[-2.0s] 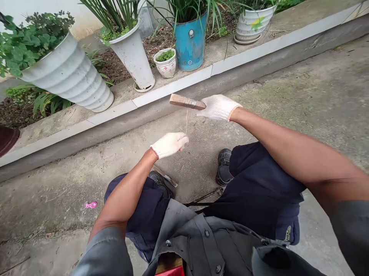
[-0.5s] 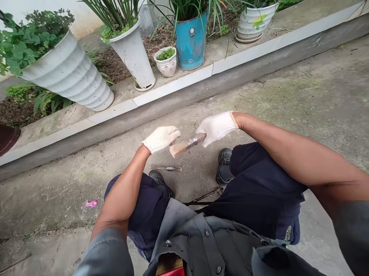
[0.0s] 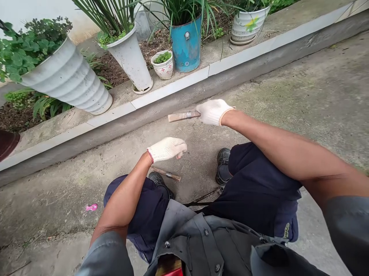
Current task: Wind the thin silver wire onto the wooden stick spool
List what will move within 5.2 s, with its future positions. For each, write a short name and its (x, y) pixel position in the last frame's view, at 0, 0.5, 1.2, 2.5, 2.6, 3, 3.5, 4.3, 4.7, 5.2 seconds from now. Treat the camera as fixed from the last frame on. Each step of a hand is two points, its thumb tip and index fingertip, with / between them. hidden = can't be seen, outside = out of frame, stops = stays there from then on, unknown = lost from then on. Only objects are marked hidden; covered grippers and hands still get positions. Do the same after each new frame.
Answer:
wooden stick spool wound with silver wire: (190, 115) (190, 148) (194, 133) (187, 131) (185, 117) (193, 117) (184, 125) (188, 143) (186, 112) (191, 148)
thin silver wire: (187, 133) (183, 141) (183, 133) (178, 139) (179, 129) (180, 133) (177, 133) (179, 138) (180, 129) (182, 142)
left hand: (186, 147)/(181, 157) (180, 137)/(176, 145) (181, 135)/(180, 141) (178, 137)/(176, 144) (179, 135)/(175, 144) (178, 138)/(175, 146) (175, 135)/(173, 141) (176, 139)/(173, 145) (180, 139)/(176, 148) (179, 139)/(176, 145)
right hand: (198, 121)/(200, 117) (201, 151)/(202, 145) (204, 133)/(204, 132) (195, 141)/(198, 137) (190, 129)/(194, 126) (204, 122)/(203, 120) (192, 136)/(196, 131) (198, 150)/(201, 146) (193, 120)/(196, 117) (205, 152)/(205, 148)

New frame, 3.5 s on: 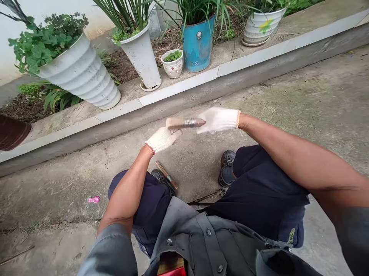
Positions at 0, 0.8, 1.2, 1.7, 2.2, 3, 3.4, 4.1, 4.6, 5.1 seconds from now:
wooden stick spool wound with silver wire: (191, 123) (194, 141) (193, 110) (196, 146) (196, 109) (191, 118) (198, 116) (196, 96) (197, 149) (200, 104)
thin silver wire: (183, 130) (185, 135) (187, 127) (188, 139) (190, 130) (188, 128) (189, 131) (189, 116) (187, 137) (189, 126)
left hand: (181, 132)/(179, 138) (183, 137)/(179, 142) (186, 136)/(182, 145) (185, 136)/(182, 143) (189, 139)/(188, 145) (189, 136)/(185, 146) (186, 136)/(186, 142) (186, 132)/(185, 140) (181, 131)/(179, 140) (188, 136)/(183, 145)
right hand: (198, 134)/(203, 130) (204, 149)/(207, 145) (200, 118)/(204, 116) (210, 151)/(211, 147) (204, 116)/(206, 114) (197, 129)/(202, 126) (211, 121)/(210, 119) (199, 112)/(203, 110) (212, 149)/(211, 147) (207, 111)/(211, 110)

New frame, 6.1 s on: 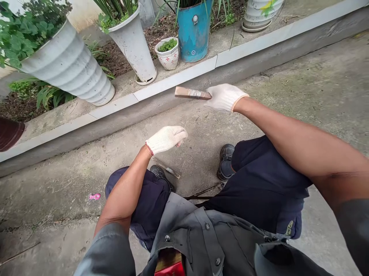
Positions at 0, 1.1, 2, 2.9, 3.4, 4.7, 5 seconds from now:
wooden stick spool wound with silver wire: (198, 94) (198, 125) (200, 129) (196, 140) (188, 108) (186, 131) (193, 166)
wooden stick with small wire coil: (167, 168) (167, 170) (167, 169) (167, 167) (168, 166) (164, 184) (164, 195)
thin silver wire: (186, 121) (184, 128) (186, 132) (185, 134) (185, 122) (181, 140) (186, 161)
left hand: (186, 134)/(182, 143) (181, 131)/(179, 139) (183, 133)/(179, 141) (181, 133)/(178, 142) (186, 132)/(183, 142) (183, 145)/(182, 153) (180, 157)/(182, 160)
right hand: (205, 105)/(209, 102) (213, 128)/(211, 127) (213, 130)/(212, 129) (211, 138)/(210, 137) (197, 121)/(201, 119) (197, 133)/(198, 131) (205, 168)/(208, 164)

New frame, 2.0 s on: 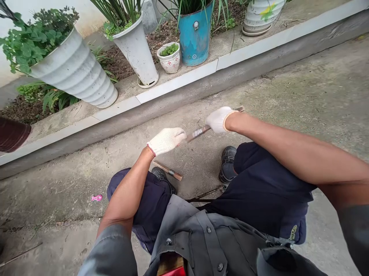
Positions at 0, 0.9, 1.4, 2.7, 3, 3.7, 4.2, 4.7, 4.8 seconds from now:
wooden stick spool wound with silver wire: (201, 131) (198, 142) (189, 111) (187, 133) (195, 168) (191, 146) (182, 149) (203, 150) (205, 170)
wooden stick with small wire coil: (168, 170) (168, 169) (169, 168) (166, 186) (166, 197) hidden hidden (159, 196) (159, 196)
thin silver wire: (188, 134) (187, 136) (187, 124) (183, 142) (187, 163) (182, 153) (179, 156) (188, 162) (191, 166)
left hand: (185, 135)/(181, 143) (183, 135)/(180, 144) (187, 135)/(185, 144) (184, 147)/(184, 155) (182, 159)/(183, 162) (182, 158)/(182, 164) (184, 162)/(179, 172) (184, 161)/(181, 168) (184, 162)/(181, 169)
right hand: (215, 132)/(214, 131) (212, 140)/(211, 139) (198, 123)/(203, 122) (198, 135)/(200, 133) (207, 170)/(210, 166) (208, 148)/(205, 146) (196, 166)/(201, 161) (221, 156)/(219, 152) (224, 174)/(223, 170)

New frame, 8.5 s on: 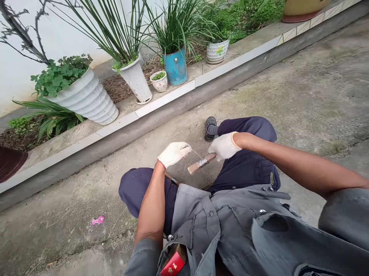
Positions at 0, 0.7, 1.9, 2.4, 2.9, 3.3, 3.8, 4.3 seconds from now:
wooden stick spool wound with silver wire: (204, 162) (189, 122) (185, 133) (174, 105) (186, 133) (176, 113) (189, 137) (176, 113)
wooden stick with small wire coil: (172, 179) (169, 178) (172, 163) (172, 156) (172, 156) (172, 157) stops
thin silver wire: (196, 153) (187, 136) (178, 125) (174, 111) (182, 127) (178, 118) (184, 130) (177, 119)
left hand: (191, 149)/(190, 155) (185, 143)/(184, 151) (175, 124)/(170, 128) (177, 117)/(176, 123) (179, 124)/(177, 131) (180, 123)/(178, 130) (179, 127)/(176, 134) (179, 124)/(178, 131)
right hand: (220, 161)/(219, 158) (201, 126)/(200, 124) (198, 128)/(196, 128) (179, 112)/(182, 112) (199, 131)/(197, 129) (183, 120)/(186, 119) (201, 132)/(199, 130) (183, 120)/(185, 118)

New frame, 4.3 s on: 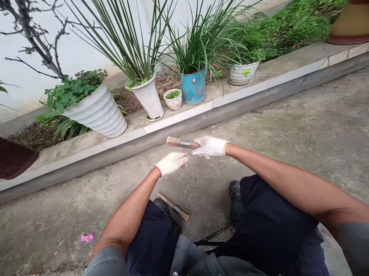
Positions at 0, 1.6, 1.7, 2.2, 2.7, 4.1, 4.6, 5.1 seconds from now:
wooden stick spool wound with silver wire: (186, 143) (189, 142) (190, 143) (196, 143) (192, 161) (207, 186) (196, 156) (200, 185)
wooden stick with small wire coil: (173, 206) (181, 214) (179, 210) (179, 213) (180, 218) (179, 216) (181, 216) (179, 220)
thin silver wire: (187, 152) hidden hidden (195, 158) (192, 169) (198, 175) (197, 173) (196, 178)
left hand: (188, 159)/(187, 166) (207, 188)/(195, 181) (195, 169)/(185, 160) (195, 166)/(195, 171) (197, 174)/(195, 179) (189, 172)/(189, 179) (196, 179)/(193, 188) (197, 180)/(195, 187)
right hand: (193, 155)/(197, 152) (197, 152)/(201, 149) (196, 153)/(200, 151) (208, 149)/(206, 145) (205, 170)/(207, 167) (225, 183)/(222, 181) (212, 161)/(208, 157) (216, 187)/(215, 182)

